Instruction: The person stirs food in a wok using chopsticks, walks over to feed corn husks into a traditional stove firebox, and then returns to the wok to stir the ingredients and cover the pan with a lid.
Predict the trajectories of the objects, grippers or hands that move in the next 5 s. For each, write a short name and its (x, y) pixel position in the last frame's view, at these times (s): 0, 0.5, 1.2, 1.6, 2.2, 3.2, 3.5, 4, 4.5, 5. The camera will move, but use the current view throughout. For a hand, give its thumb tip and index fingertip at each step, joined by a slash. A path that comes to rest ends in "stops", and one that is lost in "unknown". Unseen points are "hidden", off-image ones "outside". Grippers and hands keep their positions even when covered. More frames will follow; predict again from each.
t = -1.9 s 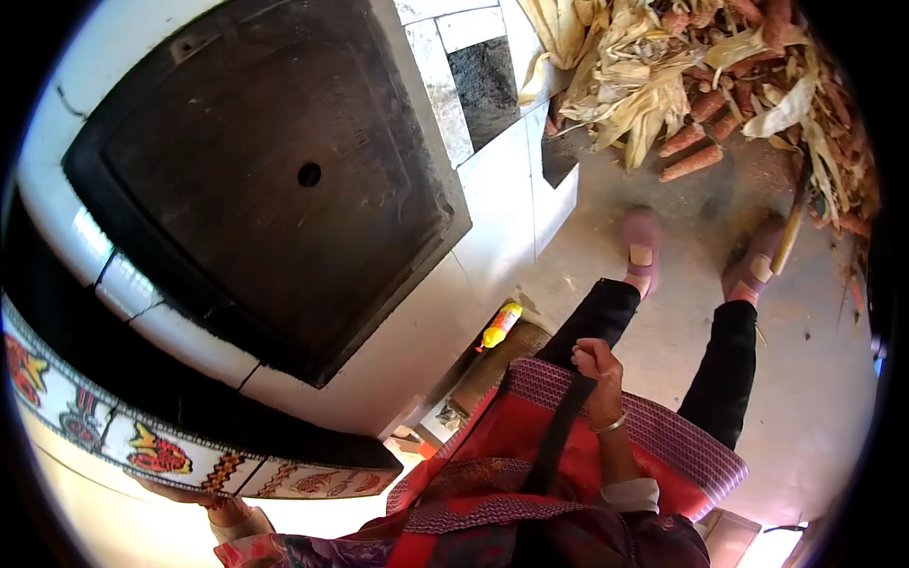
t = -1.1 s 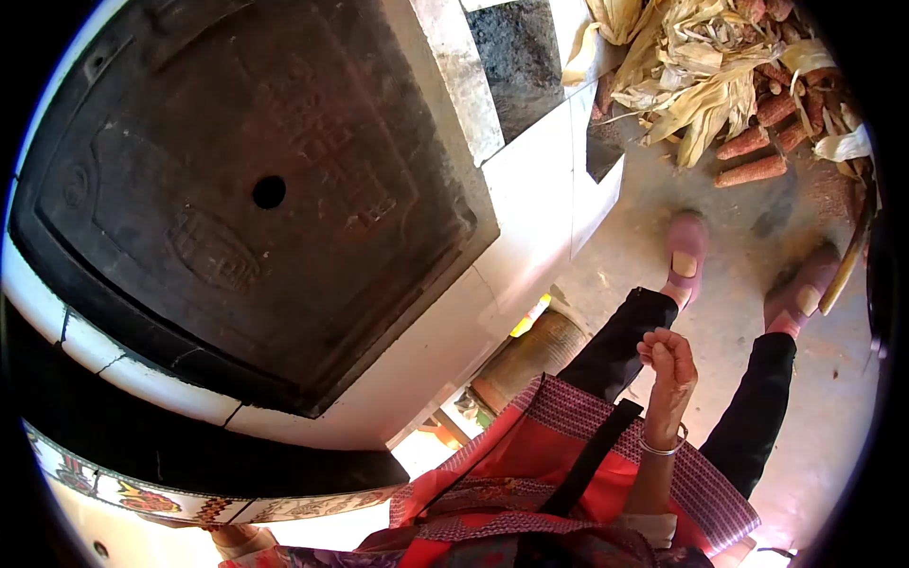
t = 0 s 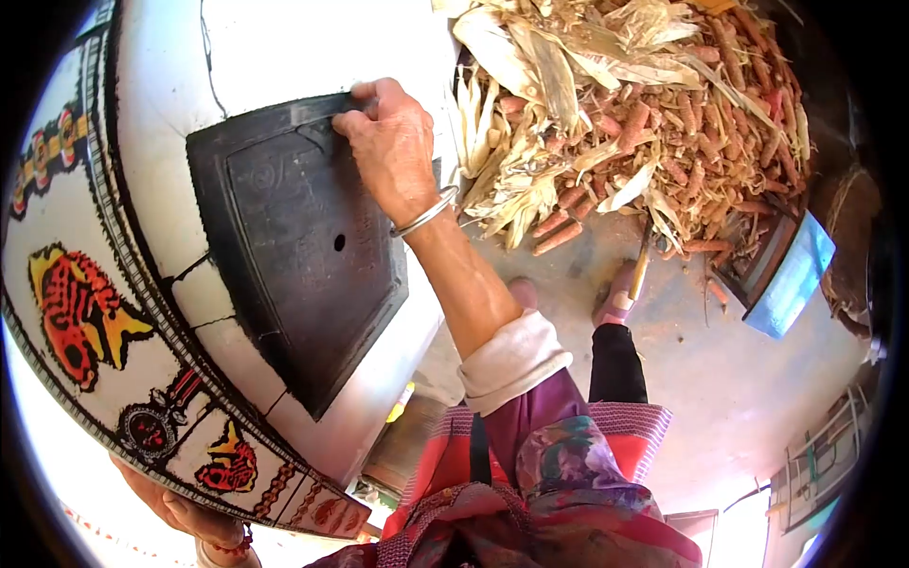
black metal stove door: (313, 234) (311, 239) (336, 242) (455, 320) (401, 386) stops
bunch of dried corn husks: (517, 199) (517, 199) (517, 199) (517, 199) (517, 199) (498, 233) (348, 239) (285, 196) (253, 178) (258, 213)
left hand: (153, 493)/(115, 439) (164, 501)/(117, 425) (166, 500)/(123, 447) (158, 513)/(124, 485) (165, 513)/(132, 489) (148, 504)/(134, 458) (140, 499)/(121, 458) (159, 536)/(142, 499) (170, 544)/(152, 502) (144, 489)/(143, 431)
right hand: (356, 118)/(360, 110) (368, 121)/(366, 111) (372, 186)/(386, 182) (533, 276)/(544, 250) (564, 214)/(570, 193) (609, 281)/(604, 254) (448, 259)/(437, 235) (308, 227)/(308, 216) (260, 234)/(257, 237) (441, 295)/(441, 273)

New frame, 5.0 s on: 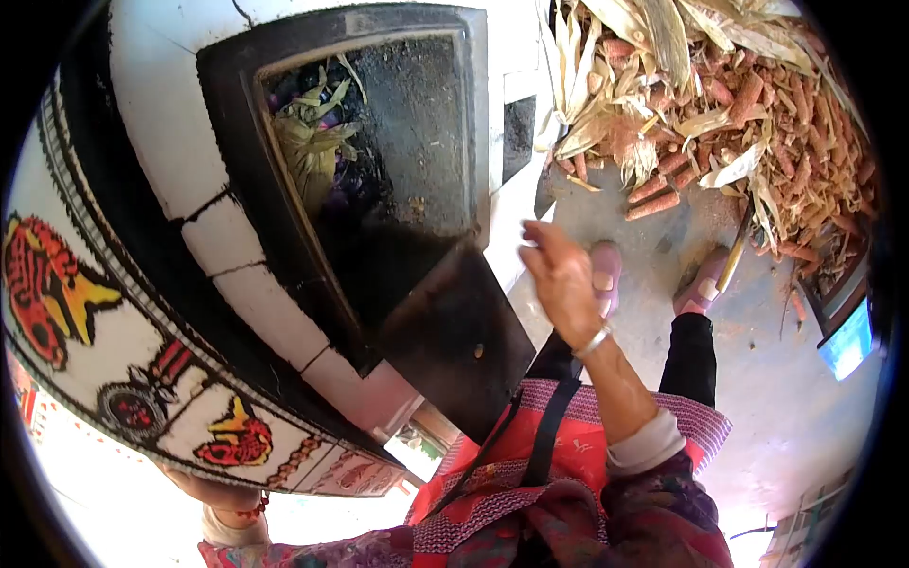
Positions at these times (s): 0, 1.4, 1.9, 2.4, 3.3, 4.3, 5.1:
black metal stove door: (457, 341) (391, 172) (415, 194) (415, 194) (415, 194) hidden hidden
left hand: (155, 444)/(159, 385) (157, 477)/(98, 394) unknown
right hand: (525, 253)/(528, 227) (379, 248)/(375, 201) (644, 437)/(665, 394) outside (661, 567)/(664, 563) (604, 558)/(612, 556) outside

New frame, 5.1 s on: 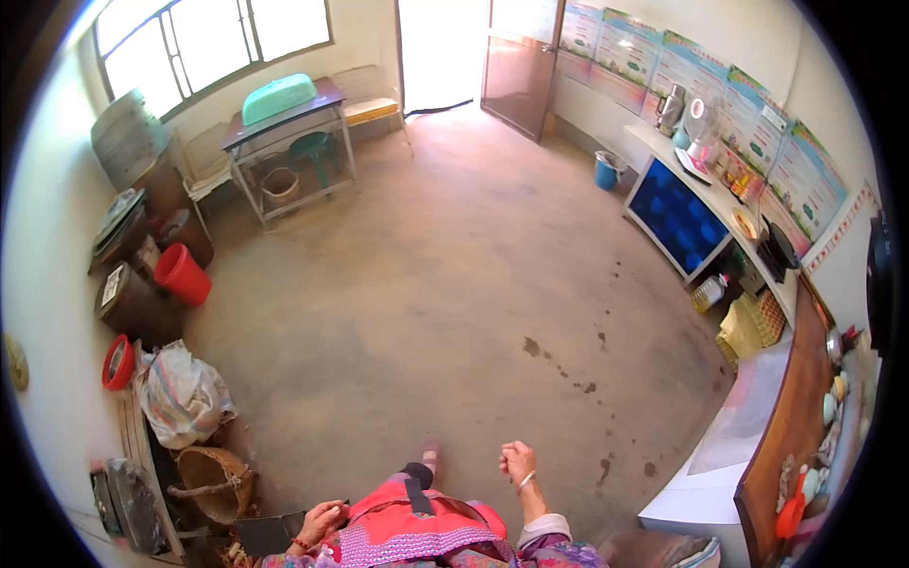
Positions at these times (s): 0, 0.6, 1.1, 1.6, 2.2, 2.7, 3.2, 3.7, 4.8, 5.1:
pair of red-ended wooden chopsticks: hidden hidden hidden hidden (748, 229) (748, 229) (748, 229) (748, 227) (804, 228) (820, 265)
left hand: (335, 508)/(341, 503) (480, 410)/(477, 401) (496, 379)/(488, 382) (584, 295)/(577, 298) (648, 275)/(643, 279) (716, 236)/(711, 242) (749, 231)/(745, 236) (750, 232)/(751, 235) (789, 212)/(789, 216) (796, 228)/(797, 228)
right hand: (506, 451)/(502, 450) (549, 445)/(540, 443) (653, 391)/(652, 394) (673, 382)/(671, 386) (722, 352)/(720, 354) (741, 326)/(739, 327) (755, 336)/(753, 338) (762, 320)/(760, 322) (804, 228)/(804, 226) (822, 264)/(821, 266)

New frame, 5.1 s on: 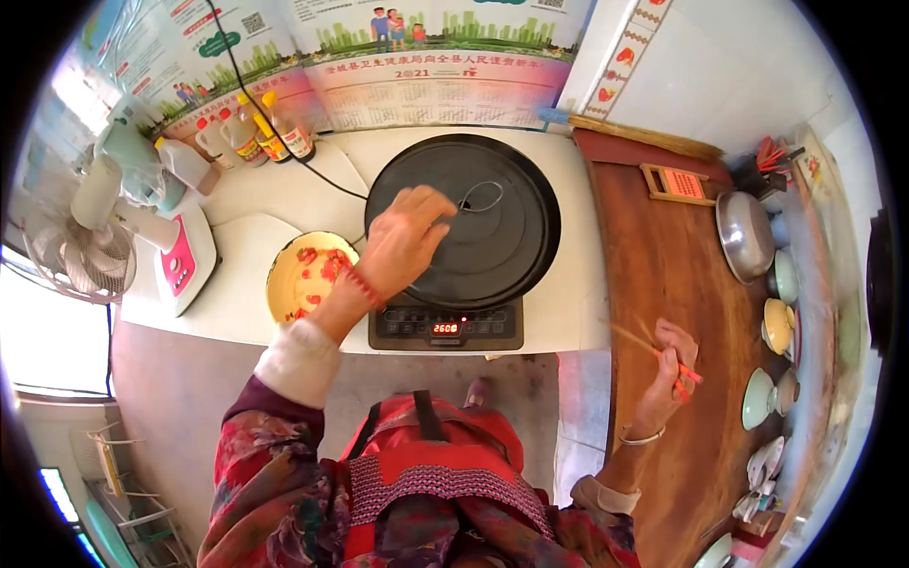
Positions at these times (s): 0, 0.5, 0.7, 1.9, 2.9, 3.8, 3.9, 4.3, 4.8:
pair of red-ended wooden chopsticks: (656, 352) (687, 356) (690, 334) (511, 183) (511, 224) (518, 184) (536, 187) (433, 212) (479, 187)
black round lid with wire loop: (462, 220) (470, 219) (477, 216) (205, 408) (250, 424) (263, 440) (263, 438) (265, 436) (265, 444)
left hand: (442, 228)/(450, 212) (497, 181)/(503, 180) (480, 172)/(483, 170) (160, 410)/(165, 416) (214, 438)/(221, 447) (227, 453)/(235, 462) (228, 453)/(236, 461) (228, 450)/(236, 457) (229, 458)/(237, 465)
right hand: (670, 353)/(666, 333) (696, 344)/(696, 334) (698, 336)/(697, 327) (520, 170)/(516, 172) (525, 203)/(521, 205) (517, 168)/(513, 171) (539, 172)/(536, 174) (432, 196)/(432, 197) (476, 166)/(476, 171)

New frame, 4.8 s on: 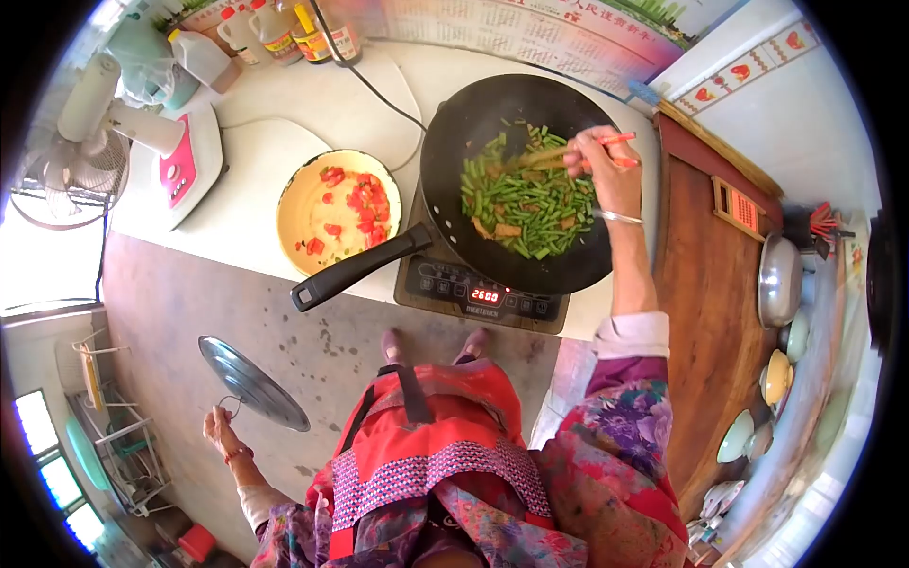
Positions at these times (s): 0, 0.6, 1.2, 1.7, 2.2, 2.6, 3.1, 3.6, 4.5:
pair of red-ended wooden chopsticks: (575, 155) (638, 223) (547, 190) (613, 155) (628, 189) (618, 222) (626, 246) (577, 227) (575, 129)
black round lid with wire loop: (254, 383) (250, 375) (254, 379) (252, 385) (250, 373) (252, 366) (252, 358) (249, 368) (247, 380)
left hand: (216, 405)/(224, 413) (214, 399)/(220, 405) (220, 402)/(224, 407) (218, 407)/(221, 411) (216, 395)/(218, 399) (216, 386)/(218, 391) (215, 380)/(219, 385) (214, 389)/(218, 395) (214, 405)/(217, 410)
right hand: (588, 134)/(583, 137) (656, 208)/(647, 205) (557, 176)/(550, 176) (627, 134)/(617, 137) (640, 178)/(636, 177) (633, 204)/(626, 205) (653, 223)/(642, 225) (601, 208)/(593, 211) (557, 113)/(559, 116)

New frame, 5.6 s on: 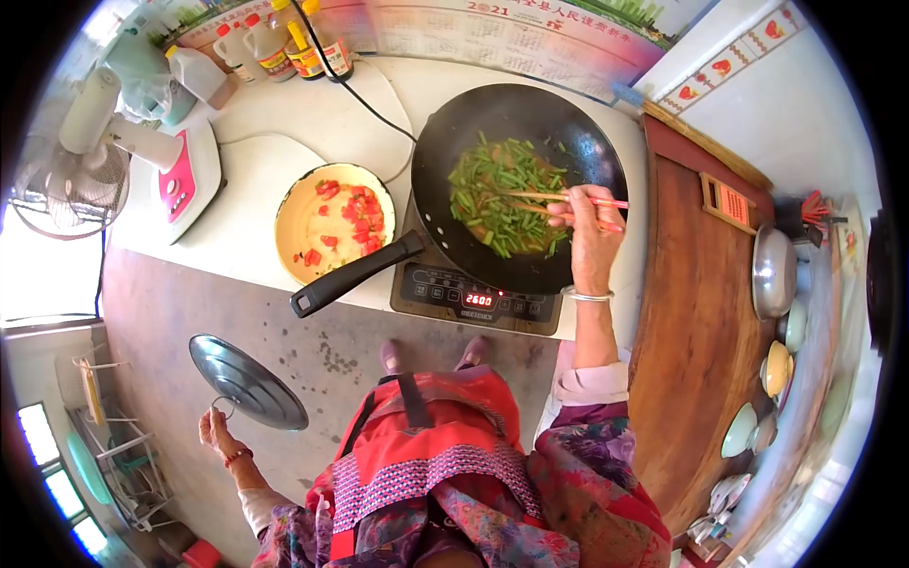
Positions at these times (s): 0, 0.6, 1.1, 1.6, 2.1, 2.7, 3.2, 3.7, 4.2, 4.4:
pair of red-ended wooden chopsticks: (564, 206) (606, 222) (607, 274) (620, 154) (635, 232) (632, 263) (618, 288) (658, 294) (706, 378) (723, 426)
black round lid with wire loop: (249, 382) (209, 381) (130, 332) (143, 364) (160, 354) (142, 364) (199, 248) (477, 150) (573, 193) (565, 212)
left hand: (213, 408)/(215, 411) (168, 413)/(170, 414) (61, 382)/(62, 372) (68, 393)/(72, 383) (87, 389)/(88, 379) (73, 383)/(72, 367) (69, 247)/(75, 231) (408, 39)/(401, 41) (578, 139)/(571, 138) (577, 155)/(570, 155)
right hand: (579, 190)/(572, 192) (638, 206)/(627, 208) (626, 255)/(618, 258) (626, 143)/(623, 146) (644, 226)/(644, 229) (639, 246)/(635, 249) (643, 272)/(635, 275) (695, 287)/(687, 287) (766, 356)/(759, 357) (785, 376)/(777, 379)

